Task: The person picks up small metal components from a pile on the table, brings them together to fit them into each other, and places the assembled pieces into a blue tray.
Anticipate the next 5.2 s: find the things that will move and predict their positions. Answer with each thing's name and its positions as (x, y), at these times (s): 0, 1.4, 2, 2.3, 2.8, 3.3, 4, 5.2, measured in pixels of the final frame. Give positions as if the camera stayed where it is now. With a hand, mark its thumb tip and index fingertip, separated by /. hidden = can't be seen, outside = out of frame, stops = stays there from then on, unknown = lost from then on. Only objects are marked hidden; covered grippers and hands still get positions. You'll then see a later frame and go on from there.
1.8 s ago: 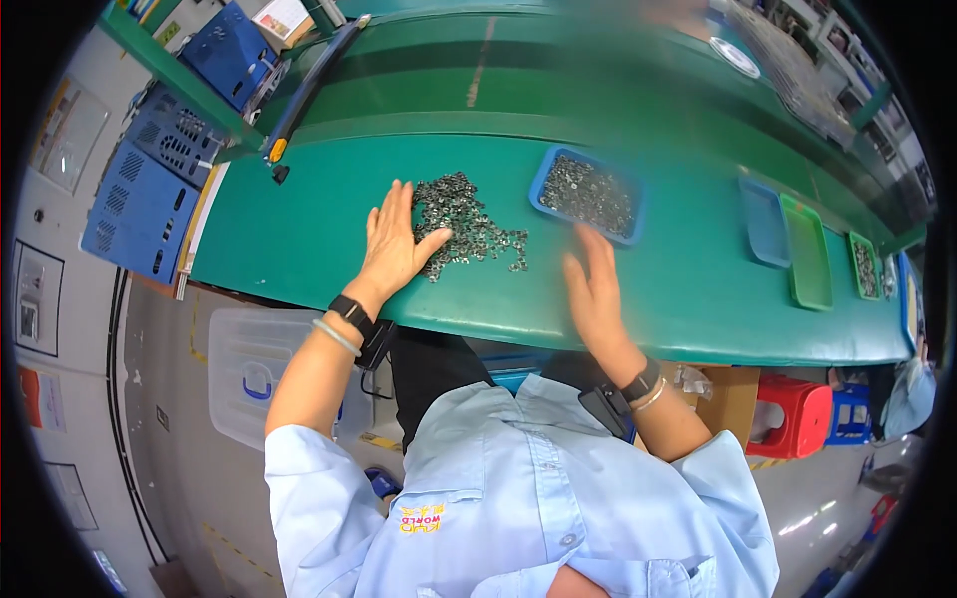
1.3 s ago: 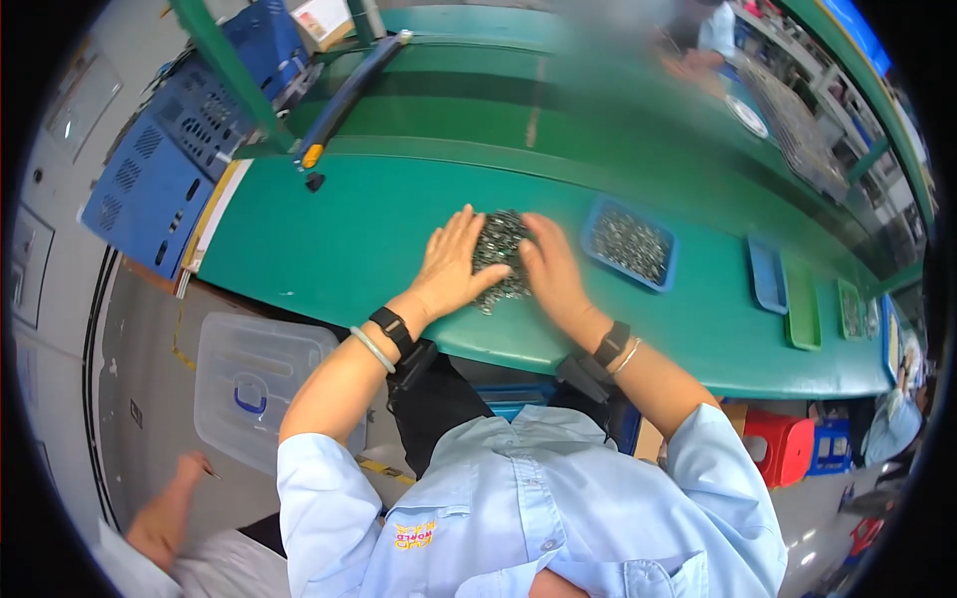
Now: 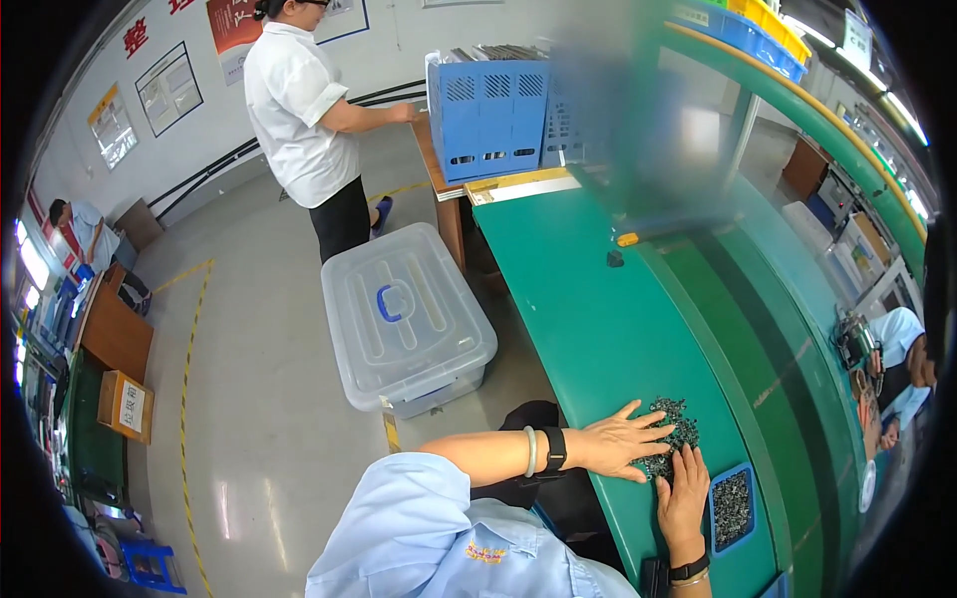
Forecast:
left hand: (641, 481)/(664, 447) (644, 475)/(665, 446) (633, 493)/(658, 467) (634, 468)/(657, 446) unknown
right hand: (661, 483)/(678, 455) (656, 491)/(673, 467) (649, 500)/(668, 477) (662, 488)/(676, 468) (662, 496)/(676, 478) (681, 508)/(691, 491) (671, 509)/(682, 503) (660, 509)/(675, 505)

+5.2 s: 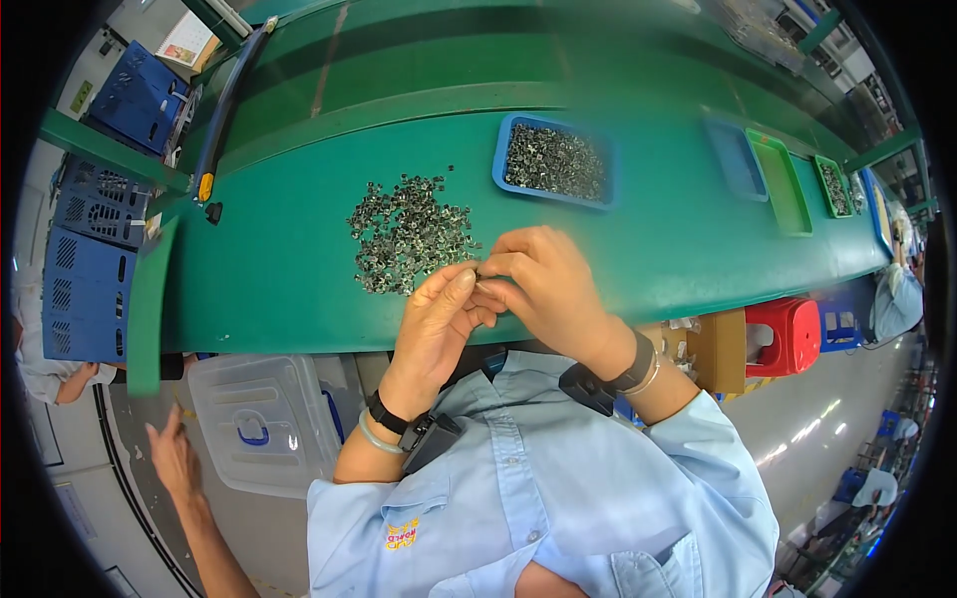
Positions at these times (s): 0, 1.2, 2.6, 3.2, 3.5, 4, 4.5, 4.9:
small metal component: (478, 274) (505, 273) (505, 295) (501, 294) (504, 294) (506, 294) (503, 301) (504, 291)
left hand: (463, 274)/(483, 264) (488, 270)/(501, 275) (490, 293)/(502, 299) (487, 292)/(495, 293) (487, 290)/(497, 292) (492, 292)/(501, 296) (488, 295)/(493, 304) (490, 287)/(496, 294)
right hand: (488, 286)/(490, 267) (512, 277)/(512, 266) (516, 300)/(520, 286) (513, 298)/(515, 287) (517, 299)/(519, 288) (515, 302)/(513, 290) (509, 305)/(509, 293) (514, 295)/(514, 285)

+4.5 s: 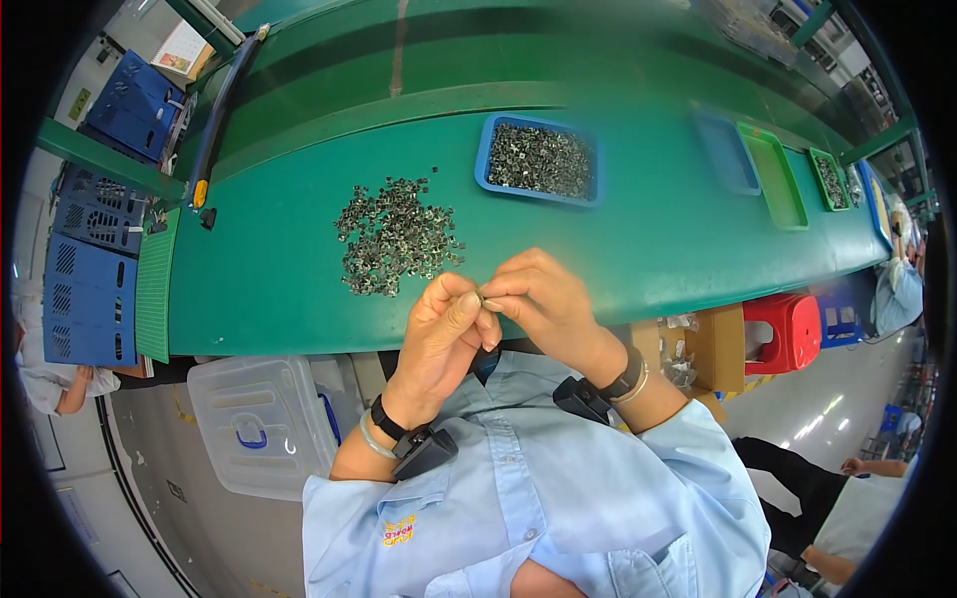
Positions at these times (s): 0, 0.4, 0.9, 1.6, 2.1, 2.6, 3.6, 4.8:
small metal component: (481, 299) (482, 289) (479, 304) (481, 308) (530, 215) hidden hidden hidden
left hand: (466, 294)/(472, 302) (467, 285)/(474, 292) (456, 296)/(471, 302) (462, 300)/(476, 308) (458, 287)/(470, 287) (433, 287)/(444, 287) (446, 278)/(464, 276) (427, 278)/(441, 287)
right hand: (489, 303)/(488, 291) (494, 293)/(492, 283) (490, 308)/(486, 294) (492, 314)/(492, 305) (535, 226)/(537, 221) (462, 216)/(457, 204) (471, 279)/(463, 270) (456, 283)/(452, 276)

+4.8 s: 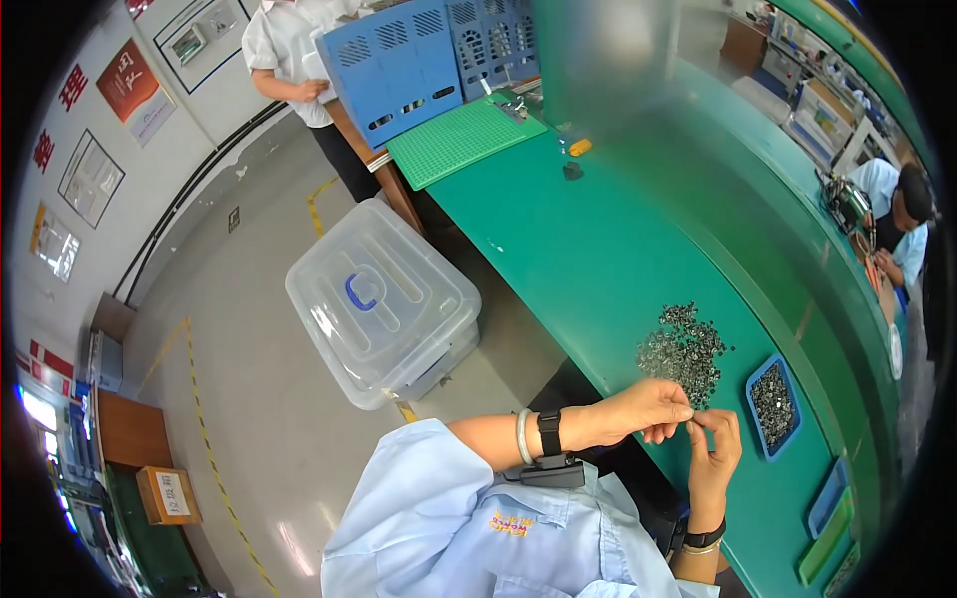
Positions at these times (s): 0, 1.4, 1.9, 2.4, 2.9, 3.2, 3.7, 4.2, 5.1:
small metal component: (692, 416) (704, 436) (703, 437) (708, 437) (707, 443) (706, 442) (762, 412) hidden hidden
left hand: (689, 407)/(681, 417) (704, 427)/(703, 433) (704, 427)/(698, 433) (708, 425)/(703, 434) (707, 427)/(703, 436) (710, 429)/(703, 439) (679, 411)/(681, 414) (682, 422)/(686, 425) (717, 422)/(717, 431)
right hand: (691, 425)/(699, 420) (701, 445)/(712, 441) (698, 447)/(709, 443) (702, 445)/(713, 443) (703, 449)/(714, 445) (702, 448)/(712, 446) (759, 423)/(764, 417) (722, 408)/(727, 406) (718, 437)/(730, 427)

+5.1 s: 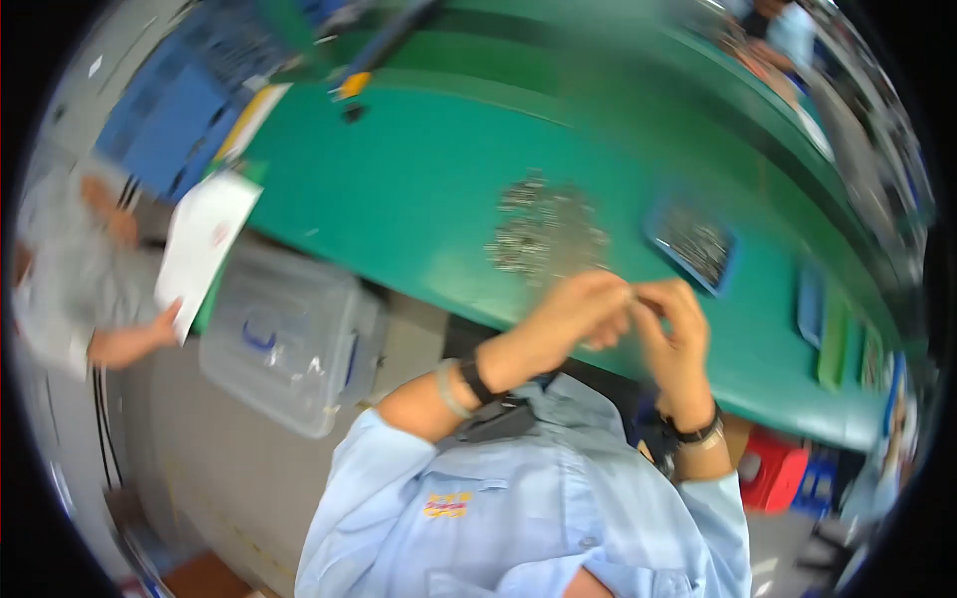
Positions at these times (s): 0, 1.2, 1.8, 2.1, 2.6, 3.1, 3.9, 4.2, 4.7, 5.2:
small metal component: (631, 293) (618, 309) (623, 314) (627, 317) (628, 306) (618, 310) (621, 325) (658, 299) hidden hidden
small metal component: (612, 198) (612, 198) (612, 198) (612, 198) (612, 198) (612, 198) (612, 198) (612, 198) (612, 198) (627, 252)
left hand: (621, 291)/(628, 298) (609, 300)/(616, 309) (614, 304)/(617, 310) (616, 307)/(615, 307) (619, 299)/(615, 305) (602, 301)/(612, 300) (614, 308)/(616, 318) (606, 305)/(610, 313) (569, 294)/(577, 300) (589, 293)/(593, 292)
right hand: (632, 306)/(639, 290) (623, 322)/(633, 309) (625, 323)/(636, 316) (629, 324)/(637, 315) (630, 313)/(635, 309) (621, 319)/(628, 312) (622, 332)/(629, 323) (665, 307)/(671, 300) (629, 206)/(631, 195) (631, 261)/(632, 253)

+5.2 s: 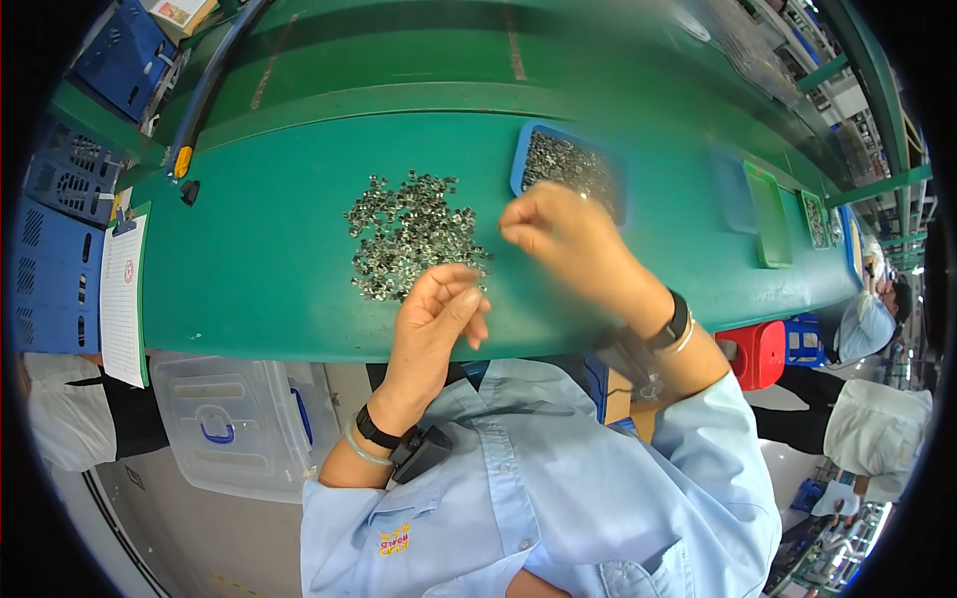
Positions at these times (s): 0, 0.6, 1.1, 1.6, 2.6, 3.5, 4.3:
small metal component: (502, 227) (518, 288) (513, 298) (515, 298) (513, 300) (519, 307) (524, 313)
left hand: (475, 290)/(481, 284) (508, 294)/(510, 284) (495, 293)/(512, 290) (498, 295)/(510, 292) (494, 295)/(509, 301) (505, 296)/(506, 302) (502, 306)/(511, 314)
right hand: (511, 234)/(510, 224) (528, 299)/(525, 285) (517, 308)/(514, 289) (520, 308)/(521, 286) (523, 307)/(526, 290) (526, 311)/(529, 299) (528, 318)/(531, 306)

